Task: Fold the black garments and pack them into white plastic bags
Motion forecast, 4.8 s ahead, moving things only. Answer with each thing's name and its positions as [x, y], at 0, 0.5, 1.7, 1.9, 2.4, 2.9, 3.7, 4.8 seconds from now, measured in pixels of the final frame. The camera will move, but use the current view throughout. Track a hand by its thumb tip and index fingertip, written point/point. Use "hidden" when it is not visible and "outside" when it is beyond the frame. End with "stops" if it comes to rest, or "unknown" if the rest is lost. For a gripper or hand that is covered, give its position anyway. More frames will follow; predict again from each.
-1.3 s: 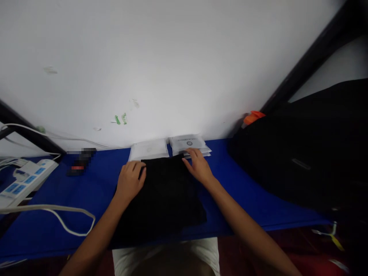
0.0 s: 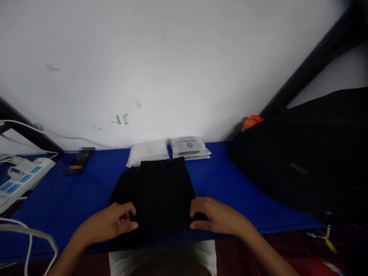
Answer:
white translucent plastic bag: [187, 145] [187, 145] [163, 183] [160, 181] [152, 184] [162, 181] [163, 184] [168, 167]
black garment: [161, 199] [163, 203] [163, 218] stops
left hand: [134, 221]/[134, 218] [150, 221]/[138, 191] [156, 204]/[161, 200] [146, 195]/[150, 197] [171, 197]/[173, 200] [147, 195]/[151, 195] [157, 198]/[158, 200] [147, 168]/[159, 158]
right hand: [191, 224]/[193, 221] [184, 212]/[190, 218] [171, 191]/[164, 186] [183, 189]/[179, 187] [181, 196]/[176, 199] [191, 188]/[183, 191] [194, 199]/[185, 201] [187, 224]/[174, 215]

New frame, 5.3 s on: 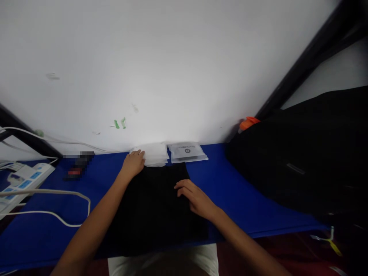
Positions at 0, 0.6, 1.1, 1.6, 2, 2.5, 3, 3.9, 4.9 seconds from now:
black garment: [165, 188] [165, 180] [163, 183] [168, 177] [167, 172] [147, 164] [150, 197] [161, 204] [160, 206]
left hand: [143, 158]/[145, 151] [142, 176]/[149, 174] [132, 181]/[137, 172] [156, 186]/[157, 166] [156, 171]/[164, 168] [137, 153]/[133, 151] [112, 201]/[112, 197] [138, 184]/[138, 178] [129, 225]/[130, 228]
right hand: [193, 200]/[178, 197] [192, 190]/[186, 188] [190, 181]/[188, 178] [178, 175]/[178, 167] [176, 176]/[169, 165] [161, 184]/[159, 178] [184, 180]/[184, 174] [193, 171]/[193, 174] [197, 231]/[197, 230]

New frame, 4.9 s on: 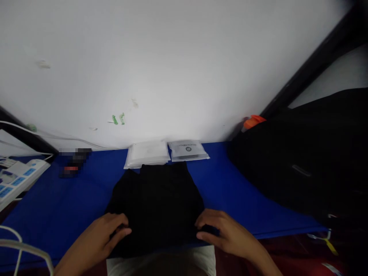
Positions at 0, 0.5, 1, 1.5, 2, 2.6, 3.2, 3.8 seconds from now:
white translucent plastic bag: [188, 150] [188, 150] [188, 150] [187, 148] [153, 188] [166, 185] [170, 185] [169, 188]
left hand: [127, 227]/[127, 229] [144, 208]/[136, 187] [144, 210]/[137, 188] [149, 206]/[139, 184] [162, 211]/[165, 206] [131, 198]/[137, 197] [161, 197]/[163, 200] [155, 205]/[170, 191]
right hand: [198, 234]/[198, 233] [172, 188]/[175, 170] [194, 161]/[188, 150] [202, 153]/[198, 146] [182, 197]/[172, 196] [199, 189]/[191, 191] [178, 217]/[165, 215] [180, 225]/[171, 217]

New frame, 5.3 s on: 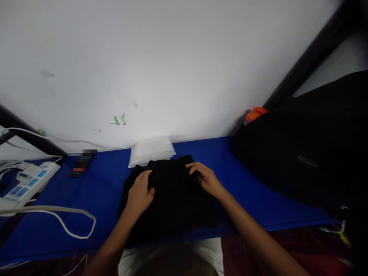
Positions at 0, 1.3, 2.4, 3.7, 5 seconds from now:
black garment: [171, 184] [167, 191] [168, 197] stops
left hand: [152, 185]/[152, 171] [153, 185]/[151, 176] [157, 205]/[140, 184] [150, 187]/[133, 179] unknown
right hand: [197, 176]/[190, 175] [179, 183]/[177, 176] [176, 193]/[175, 180] [174, 198]/[179, 179] unknown

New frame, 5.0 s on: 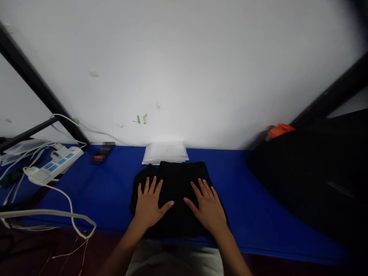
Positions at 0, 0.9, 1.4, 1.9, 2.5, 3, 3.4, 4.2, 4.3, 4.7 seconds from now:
black garment: [177, 199] [177, 199] [177, 199] [177, 199] [177, 199] [177, 199] [177, 185] [177, 187] [176, 188] [174, 188]

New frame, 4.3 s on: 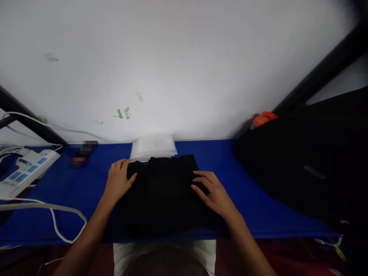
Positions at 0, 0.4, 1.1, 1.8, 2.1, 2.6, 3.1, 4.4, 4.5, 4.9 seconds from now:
white translucent plastic bag: [153, 146] [153, 146] [153, 146] [153, 146] [153, 146] [153, 146] [154, 145] [170, 181] stops
black garment: [166, 184] [164, 184] [160, 183] [165, 182] [166, 182] [177, 184] [175, 187] hidden hidden [184, 185]
left hand: [135, 171]/[134, 164] [133, 194]/[131, 200] [120, 182]/[113, 185] [140, 184]/[133, 172] [140, 180]/[136, 181] [165, 191]/[170, 187] [152, 157]/[153, 156] [162, 214]/[183, 196] [159, 210]/[176, 197] [153, 202]/[160, 205]
right hand: [195, 186]/[194, 182] [192, 187]/[190, 179] [197, 182]/[197, 175] [197, 182]/[196, 175] [197, 181]/[196, 176] [194, 189]/[192, 176] [195, 210]/[181, 204] unknown

